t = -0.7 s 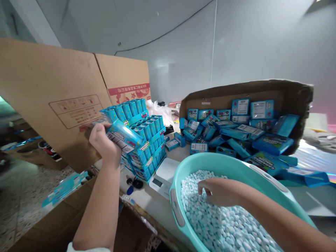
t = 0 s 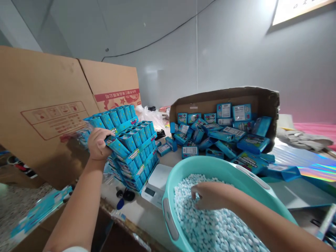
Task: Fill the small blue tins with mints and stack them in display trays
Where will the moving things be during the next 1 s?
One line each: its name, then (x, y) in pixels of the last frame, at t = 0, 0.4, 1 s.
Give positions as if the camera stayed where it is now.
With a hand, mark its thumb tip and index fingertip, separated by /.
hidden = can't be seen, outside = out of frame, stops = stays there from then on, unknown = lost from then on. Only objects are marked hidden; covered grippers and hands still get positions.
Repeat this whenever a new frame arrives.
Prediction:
left hand: (101, 141)/(114, 137) (97, 149)/(112, 136) (108, 147)/(117, 138)

